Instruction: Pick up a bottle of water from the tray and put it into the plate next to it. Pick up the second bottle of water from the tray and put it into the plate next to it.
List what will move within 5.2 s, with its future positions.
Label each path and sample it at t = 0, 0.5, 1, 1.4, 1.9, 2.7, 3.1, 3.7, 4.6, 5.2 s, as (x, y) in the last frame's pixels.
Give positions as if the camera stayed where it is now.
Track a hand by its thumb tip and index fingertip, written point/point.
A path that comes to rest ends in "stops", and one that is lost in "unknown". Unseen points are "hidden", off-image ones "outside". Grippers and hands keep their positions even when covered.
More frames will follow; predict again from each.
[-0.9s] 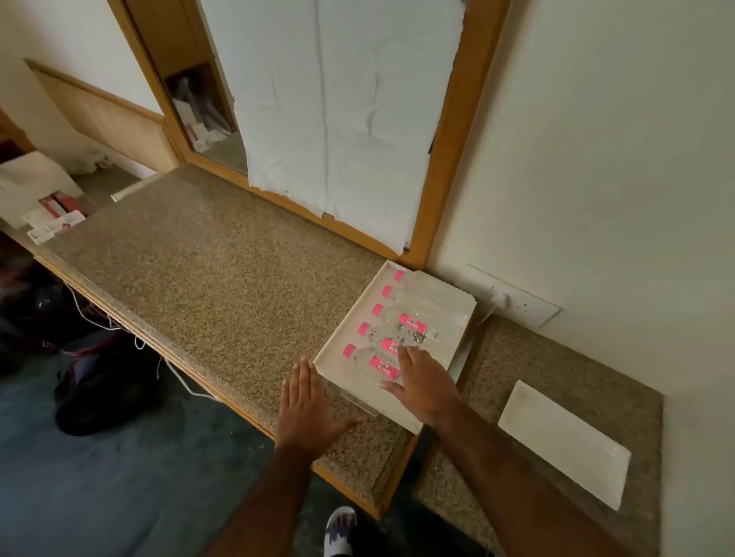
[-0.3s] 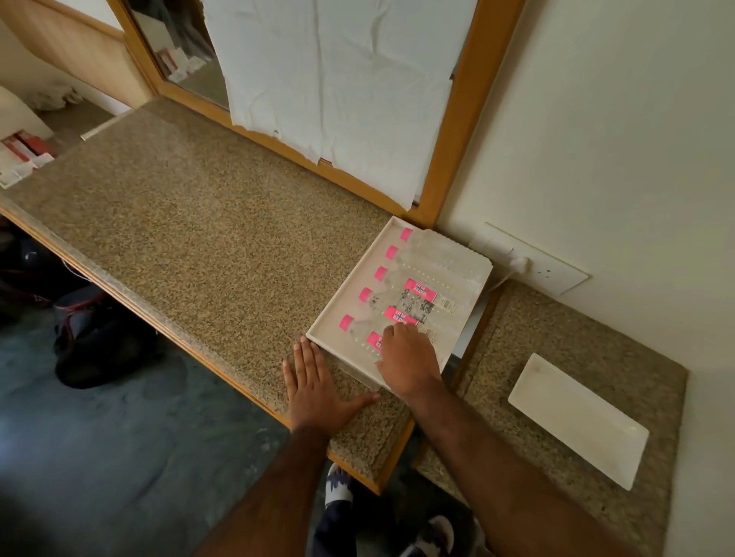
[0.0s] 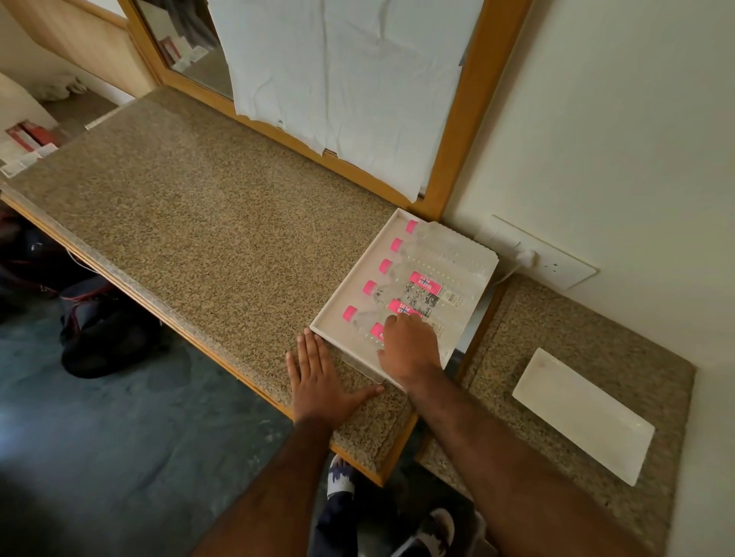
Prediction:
clear water bottle with pink cap: (384, 333) (426, 294) (584, 303) (685, 373) (698, 426) (657, 436) stops
left hand: (383, 384)/(312, 333) (381, 378)/(301, 329) (499, 371)/(430, 274) (573, 445)/(526, 331) (563, 471)/(511, 369) (552, 478)/(502, 379) (555, 478)/(502, 379) (595, 450)/(538, 334) (399, 355)/(322, 292) (387, 385)/(306, 332)
right hand: (379, 345)/(393, 323) (411, 315)/(440, 296) (564, 319)/(597, 292) (660, 388)/(699, 367) (669, 443)/(704, 422) (634, 451)/(672, 428) (629, 449)/(673, 427) (658, 379)/outside (413, 331)/(446, 273) (407, 337)/(416, 299)

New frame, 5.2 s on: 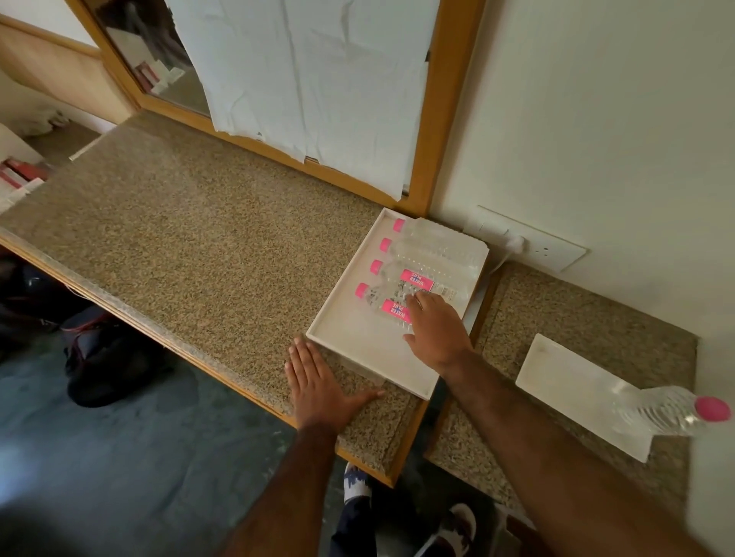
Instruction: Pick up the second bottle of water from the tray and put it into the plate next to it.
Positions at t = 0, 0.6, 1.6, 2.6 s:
clear water bottle with pink cap: (396, 308) (393, 312) (518, 279) (591, 363)
left hand: (387, 386)/(303, 340) (386, 383)/(303, 341) (495, 381)/(434, 285) (548, 479)/(508, 377)
right hand: (403, 336)/(409, 296) (391, 325)/(405, 303) (505, 297)/(541, 265) (570, 377)/(608, 368)

